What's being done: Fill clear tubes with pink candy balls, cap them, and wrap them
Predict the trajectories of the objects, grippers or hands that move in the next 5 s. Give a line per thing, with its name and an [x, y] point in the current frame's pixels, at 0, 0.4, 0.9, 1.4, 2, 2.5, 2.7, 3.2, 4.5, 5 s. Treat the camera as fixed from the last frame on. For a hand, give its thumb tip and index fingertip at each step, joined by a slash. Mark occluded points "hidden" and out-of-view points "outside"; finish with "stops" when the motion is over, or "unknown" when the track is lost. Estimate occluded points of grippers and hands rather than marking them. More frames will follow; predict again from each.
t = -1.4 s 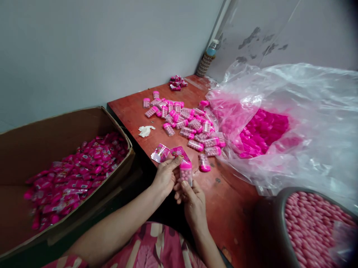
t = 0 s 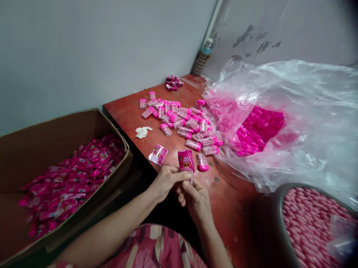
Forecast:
clear candy tube with pink cap: [187, 171] [154, 158] hidden hidden hidden hidden hidden hidden hidden hidden
pink printed wrapper sleeve: [186, 162] [150, 153] hidden hidden hidden hidden hidden hidden hidden hidden
clear candy tube with pink cap: [202, 162] [202, 162] [202, 162] [202, 162] [203, 161] [197, 170] [181, 181] [180, 178] [113, 152] hidden
pink printed wrapper sleeve: [158, 154] [158, 154] [160, 154] [174, 163] [174, 170] [168, 163] [172, 160] [178, 160] [105, 154] hidden
left hand: [190, 174]/[192, 182] [157, 164]/[160, 164] [158, 157]/[161, 151] [170, 169]/[171, 158] [175, 168]/[174, 172] [167, 159]/[165, 160] [171, 158]/[169, 159] [180, 162]/[179, 165] [136, 157]/[139, 150] [159, 157]/[161, 152]
right hand: [185, 182]/[182, 186] [177, 181]/[179, 180] [180, 171]/[177, 178] [175, 161]/[180, 154] [213, 166]/[201, 155] [194, 175]/[191, 177] [179, 189]/[176, 193] [178, 184]/[175, 187] [182, 172]/[181, 179] [179, 169]/[178, 173]

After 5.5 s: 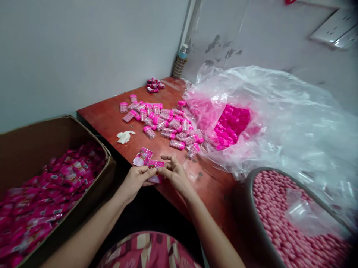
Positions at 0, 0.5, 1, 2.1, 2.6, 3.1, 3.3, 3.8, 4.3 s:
clear candy tube with pink cap: [194, 150] [193, 148] [177, 179] [168, 178] [166, 178] [160, 178] [159, 177] [144, 176] [132, 173]
pink printed wrapper sleeve: [155, 169] [157, 173] [154, 166] [164, 163] [161, 165] [154, 164] [151, 164] [137, 160] [125, 159]
left hand: [157, 170]/[160, 173] [159, 170]/[158, 175] [153, 160]/[153, 162] [170, 172]/[171, 178] [167, 174]/[168, 178] [162, 172]/[162, 177] [160, 171]/[160, 176] [139, 167]/[141, 173] [130, 165]/[131, 173]
right hand: [158, 168]/[160, 160] [188, 149]/[198, 153] [176, 181]/[173, 187] [165, 181]/[165, 190] [163, 184]/[165, 189] [167, 185]/[164, 183] [164, 184]/[164, 182] [149, 184]/[151, 185] [136, 181]/[140, 183]

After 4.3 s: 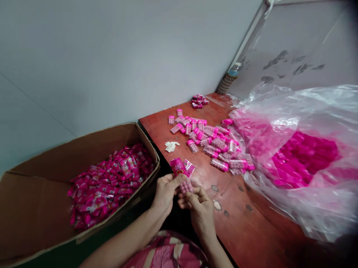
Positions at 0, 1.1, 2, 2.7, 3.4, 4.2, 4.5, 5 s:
clear candy tube with pink cap: [185, 183] [174, 187] [168, 189] [174, 185] [143, 159] hidden hidden hidden
pink printed wrapper sleeve: [178, 168] [169, 171] [162, 175] [173, 177] [138, 158] hidden hidden hidden
pink printed wrapper sleeve: [189, 167] [189, 167] [189, 167] [189, 167] [189, 167] [188, 169] [187, 170] [190, 177]
left hand: [185, 175]/[184, 183] [174, 176]/[178, 179] [171, 180]/[175, 181] [171, 180]/[172, 191] [143, 164]/[154, 164] [186, 173]/[190, 166] [185, 171]/[189, 167] [194, 178]/[193, 184]
right hand: [186, 191]/[189, 194] [174, 192]/[179, 197] [166, 195]/[172, 199] [172, 189]/[176, 195] [178, 187]/[180, 187] [195, 183]/[193, 189] [196, 178]/[197, 177] [197, 174]/[196, 171]

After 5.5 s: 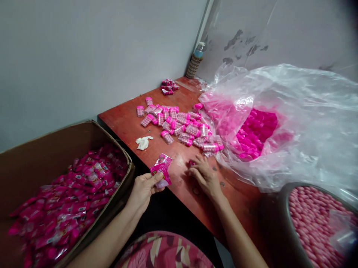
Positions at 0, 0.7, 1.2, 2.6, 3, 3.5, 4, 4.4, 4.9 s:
clear candy tube with pink cap: [193, 165] [190, 172] [182, 174] [178, 192] [179, 190] [178, 188] [174, 188] [155, 176] hidden
pink printed wrapper sleeve: [161, 176] [163, 179] [160, 182] [164, 174] [166, 173] [172, 173] [168, 173] [146, 174] hidden
left hand: [164, 173]/[163, 177] [168, 172]/[168, 178] [147, 212]/[149, 198] [163, 172]/[165, 177] [163, 171]/[166, 176] [177, 181]/[177, 181] [174, 181]/[174, 186] [154, 182]/[159, 183] [164, 168]/[166, 161]
right hand: [193, 169]/[189, 169] [181, 176]/[183, 176] [165, 181]/[175, 181] [175, 191]/[173, 195] [176, 190]/[173, 195] [175, 192]/[174, 196] [182, 196]/[180, 189] [175, 189]/[178, 189] [180, 185]/[179, 190]

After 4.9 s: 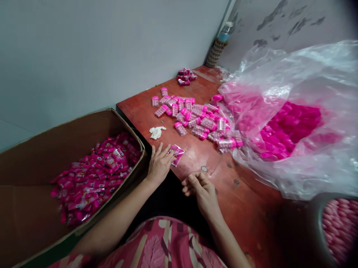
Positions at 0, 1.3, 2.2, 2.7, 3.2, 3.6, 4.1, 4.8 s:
clear candy tube with pink cap: [227, 144] [232, 140] [190, 168] [184, 174] [185, 173] [186, 173] [186, 173] [180, 174]
left hand: [175, 158]/[177, 152] [181, 156]/[178, 160] [170, 155]/[168, 160] [173, 152]/[174, 155] [179, 156]/[181, 160] [187, 162]/[184, 171] [187, 168]/[186, 176] [179, 165]/[180, 169]
right hand: [191, 175]/[189, 180] [225, 142]/[236, 141] [191, 162]/[185, 171] [184, 175]/[181, 180] [183, 174]/[181, 177] [184, 173]/[182, 177] [185, 172]/[183, 180] [181, 182]/[182, 179]

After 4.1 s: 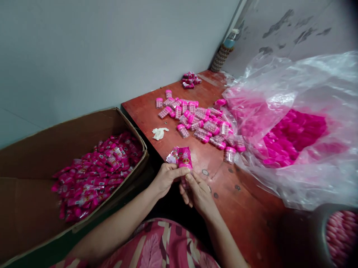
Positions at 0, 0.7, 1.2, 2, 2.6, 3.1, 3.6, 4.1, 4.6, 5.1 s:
clear candy tube with pink cap: [186, 175] [180, 176] [177, 177] hidden hidden hidden hidden hidden hidden hidden
pink printed wrapper sleeve: [184, 158] [176, 161] [174, 168] hidden hidden hidden hidden hidden hidden hidden
clear candy tube with pink cap: [229, 154] [229, 154] [229, 154] [229, 154] [231, 152] [209, 174] [191, 175] [194, 175] [192, 176] [187, 177]
pink printed wrapper sleeve: [173, 156] [173, 156] [173, 156] [193, 159] [190, 165] [182, 155] [185, 155] [192, 156] [190, 159] [184, 159]
left hand: [189, 170]/[187, 178] [181, 166]/[181, 171] [175, 172]/[176, 177] [189, 167]/[194, 157] [192, 165]/[189, 169] [179, 153]/[178, 152] [188, 156]/[185, 158] [196, 166]/[194, 171] [194, 170]/[192, 177] [190, 170]/[188, 176]
right hand: [186, 174]/[183, 182] [181, 183]/[182, 181] [180, 179]/[184, 178] [199, 162]/[201, 157] [221, 153]/[233, 153] [209, 175]/[204, 179] [190, 177]/[189, 183] [192, 178]/[189, 183] [191, 179]/[189, 186] [190, 182]/[185, 182]

